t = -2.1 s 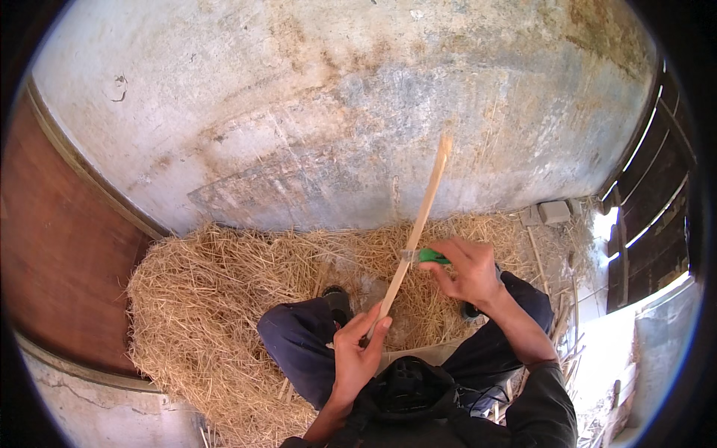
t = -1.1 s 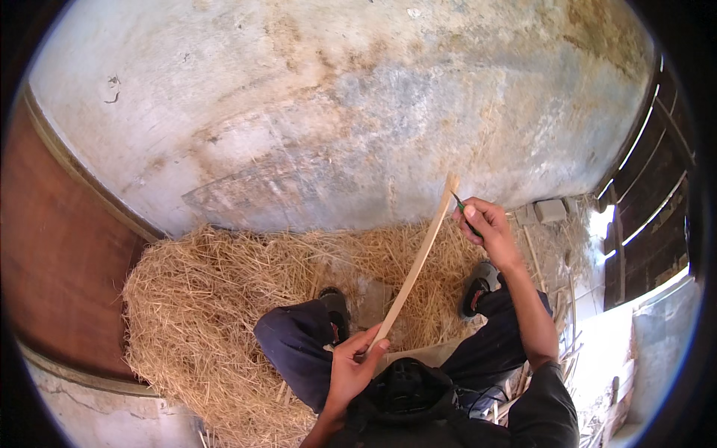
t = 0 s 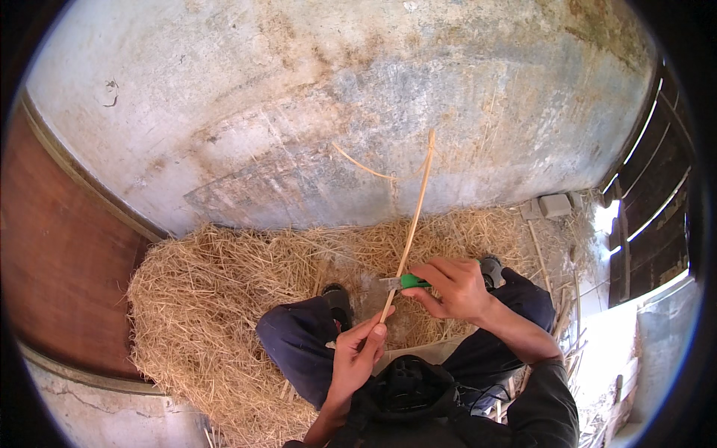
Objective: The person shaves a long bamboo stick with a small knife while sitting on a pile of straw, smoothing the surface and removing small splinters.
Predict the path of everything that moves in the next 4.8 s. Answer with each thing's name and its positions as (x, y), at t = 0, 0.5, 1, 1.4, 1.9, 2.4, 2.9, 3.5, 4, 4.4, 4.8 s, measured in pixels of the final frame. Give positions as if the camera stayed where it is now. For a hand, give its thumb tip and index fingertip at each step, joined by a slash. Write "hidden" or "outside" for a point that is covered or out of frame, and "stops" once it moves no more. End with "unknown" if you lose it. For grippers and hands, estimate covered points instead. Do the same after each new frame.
long bamboo stick: (388, 307) (388, 307) (391, 329) (371, 324) (363, 300) (389, 301) (388, 305) (343, 306) (317, 290) (327, 255) (344, 158)
green utility knife: (411, 281) (413, 278) (462, 212) (475, 223) (416, 266) (441, 245) (442, 240) (451, 253) (469, 235) (435, 264) (437, 258)
left hand: (383, 326)/(390, 308) (384, 327)/(391, 309) (388, 343)/(395, 328) (365, 337)/(363, 323) (365, 319)/(355, 303) (386, 326)/(379, 307) (384, 332)/(379, 314) (339, 328)/(334, 313) (308, 302)/(318, 282) (306, 273)/(318, 248) (391, 274)/(376, 243)
right hand: (406, 292)/(414, 272) (409, 288)/(416, 269) (453, 218)/(461, 208) (448, 232)/(451, 232) (409, 279)/(413, 259) (429, 256)/(438, 239) (433, 248)/(440, 234) (436, 269)/(435, 257) (432, 247)/(431, 226) (415, 275)/(412, 262) (410, 268)/(406, 258)

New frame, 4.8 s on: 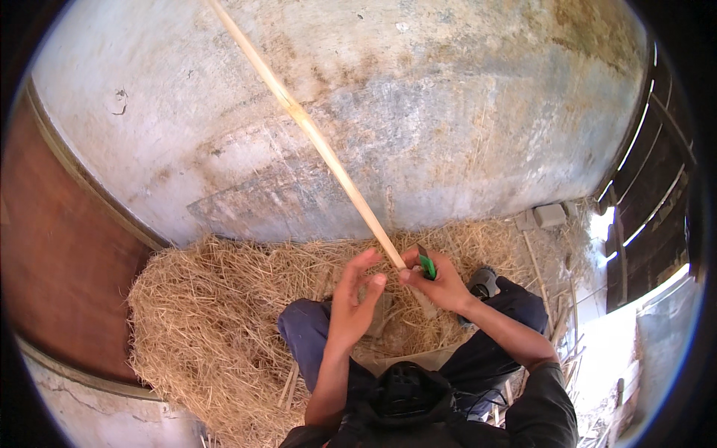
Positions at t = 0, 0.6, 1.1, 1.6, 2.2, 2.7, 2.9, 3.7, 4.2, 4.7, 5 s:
long bamboo stick: (339, 171) (416, 133) (470, 129) (469, 129) (484, 128) (492, 124) (481, 128) (468, 133) (472, 131) (478, 134) (480, 132)
green utility knife: (427, 264) (457, 244) (467, 239) (470, 237) (483, 229) (490, 227) (482, 233) (476, 240) (474, 235) (469, 234) (466, 237)
left hand: (383, 279)/(369, 250) (425, 298)/(420, 287) (415, 290)/(417, 304) (416, 287)/(417, 305) (415, 309)/(424, 321) (365, 275)/(370, 267) (419, 284)/(404, 248) (438, 285)/(437, 277) (440, 288)/(436, 290) (430, 282)/(425, 283) (423, 281)/(416, 282)
right hand: (401, 273)/(397, 264) (429, 243)/(427, 233) (449, 227)/(445, 219) (452, 224)/(447, 215) (470, 212)/(459, 209) (480, 208)/(464, 210) (467, 217)/(454, 217) (459, 228)/(449, 225) (469, 219)/(449, 225) (447, 224)/(438, 217) (446, 227)/(432, 219)

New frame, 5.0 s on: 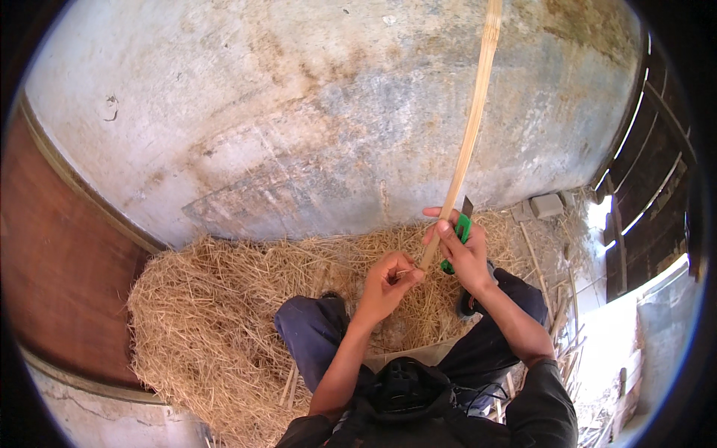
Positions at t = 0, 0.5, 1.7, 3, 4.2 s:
long bamboo stick: (474, 123) (479, 124) (460, 194) (372, 294) (336, 309)
green utility knife: (462, 230) (466, 230) (453, 240) (408, 292) (437, 316)
left hand: (421, 275)/(413, 276) (424, 282)/(414, 278) (366, 287)/(372, 284) (320, 296)/(315, 294) (310, 294)/(314, 284)
right hand: (442, 220)/(427, 212) (444, 221)/(432, 213) (428, 247)/(432, 251) (374, 302)/(380, 287) (414, 330)/(417, 295)

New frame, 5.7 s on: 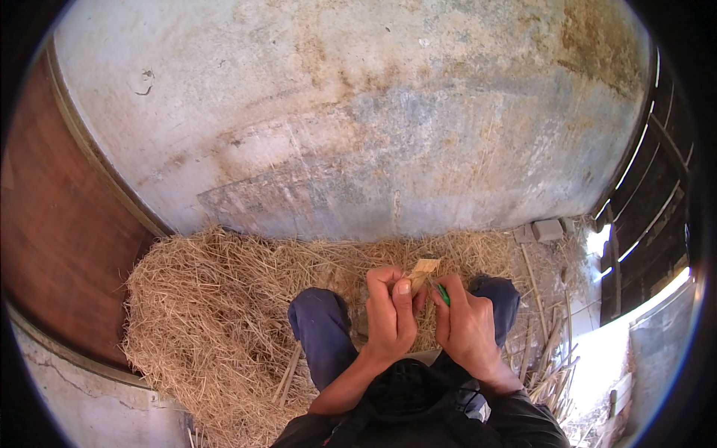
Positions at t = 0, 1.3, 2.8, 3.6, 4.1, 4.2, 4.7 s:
long bamboo stick: (416, 281) (412, 285) (432, 275) (414, 252) (398, 243) (399, 241) (388, 262)
green utility knife: (441, 293) (443, 287) (479, 247) (461, 233) (446, 244) (449, 245) (447, 259)
left hand: (403, 282)/(404, 280) (396, 274)/(400, 278) (427, 299)/(420, 294) (419, 257)/(424, 248) (405, 248)/(410, 248) (408, 246)/(412, 244) (408, 259)/(407, 263)
right hand: (432, 300)/(438, 285) (441, 295)/(448, 284) (439, 254)/(440, 239) (421, 241)/(416, 223) (416, 259)/(416, 247) (416, 260)/(414, 254) (420, 267)/(414, 264)

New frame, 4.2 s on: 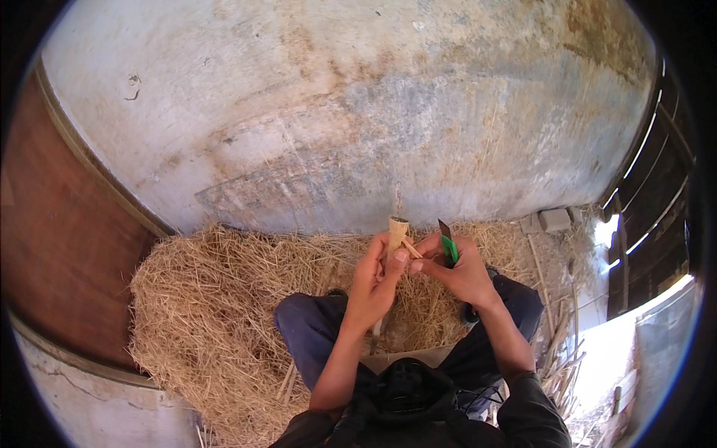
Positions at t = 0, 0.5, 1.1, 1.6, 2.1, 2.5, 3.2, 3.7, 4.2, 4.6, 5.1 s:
long bamboo stick: (394, 244) (382, 268) (405, 271) (417, 257) (426, 267) (417, 264) (437, 237) (333, 256) (352, 329) stops
green utility knife: (449, 248) (446, 263) (455, 238) (465, 228) (472, 231) (463, 242) (495, 281) (501, 277) (444, 289) (441, 287) (437, 288)
left hand: (403, 250)/(408, 247) (403, 265)/(402, 268) (424, 283)/(427, 270) (418, 266)/(420, 263) (410, 264)/(415, 276) (406, 268)/(415, 278) (426, 243)/(426, 261) (440, 240)/(418, 247) (412, 278)/(408, 293) (406, 276)/(403, 295) (405, 277)/(411, 286)
right hand: (413, 264)/(411, 257) (416, 273)/(411, 268) (419, 259)/(411, 239) (420, 246)/(431, 237) (427, 252)/(434, 242) (431, 255)/(432, 246) (475, 286)/(477, 258) (504, 287)/(481, 277) (436, 296)/(435, 284) (434, 293)/(434, 282) (427, 294)/(431, 283)

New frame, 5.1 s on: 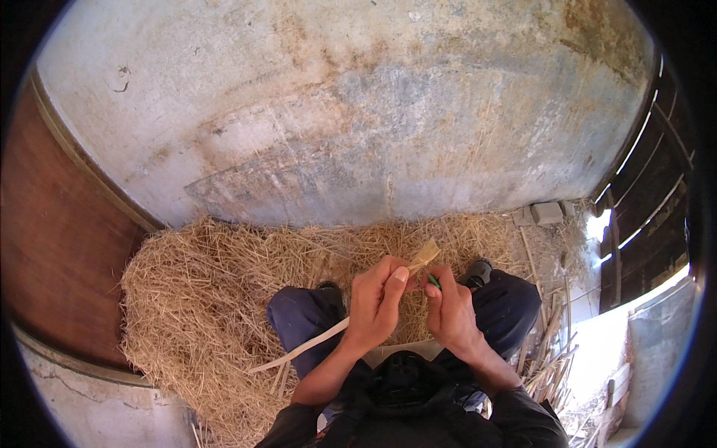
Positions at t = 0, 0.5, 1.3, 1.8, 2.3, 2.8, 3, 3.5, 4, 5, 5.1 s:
long bamboo stick: (345, 324) (354, 317) (335, 309) (318, 336) (381, 287) (396, 255) (399, 263) (394, 267) (388, 277) stops
green utility knife: (432, 280) (430, 271) (481, 234) (478, 233) (470, 226) (434, 248) (423, 257) (419, 257) (424, 251) (416, 258) (416, 257)
left hand: (401, 269)/(406, 278) (409, 268)/(409, 269) (422, 269)/(414, 244) (400, 259)/(416, 241) (408, 268)/(407, 257) (394, 263)/(403, 266) (398, 269)/(407, 272) (394, 273)/(399, 284) (388, 283)/(393, 296) (393, 283)/(393, 281) (392, 284)/(392, 284)
right hand: (423, 286)/(427, 275) (422, 276)/(429, 267) (465, 236)/(457, 224) (456, 235)/(450, 220) (438, 230)/(435, 220) (426, 257)/(432, 237) (415, 267)/(423, 247) (414, 265)/(423, 250) (416, 256)/(425, 244) (407, 268)/(418, 254) (409, 266)/(419, 253)

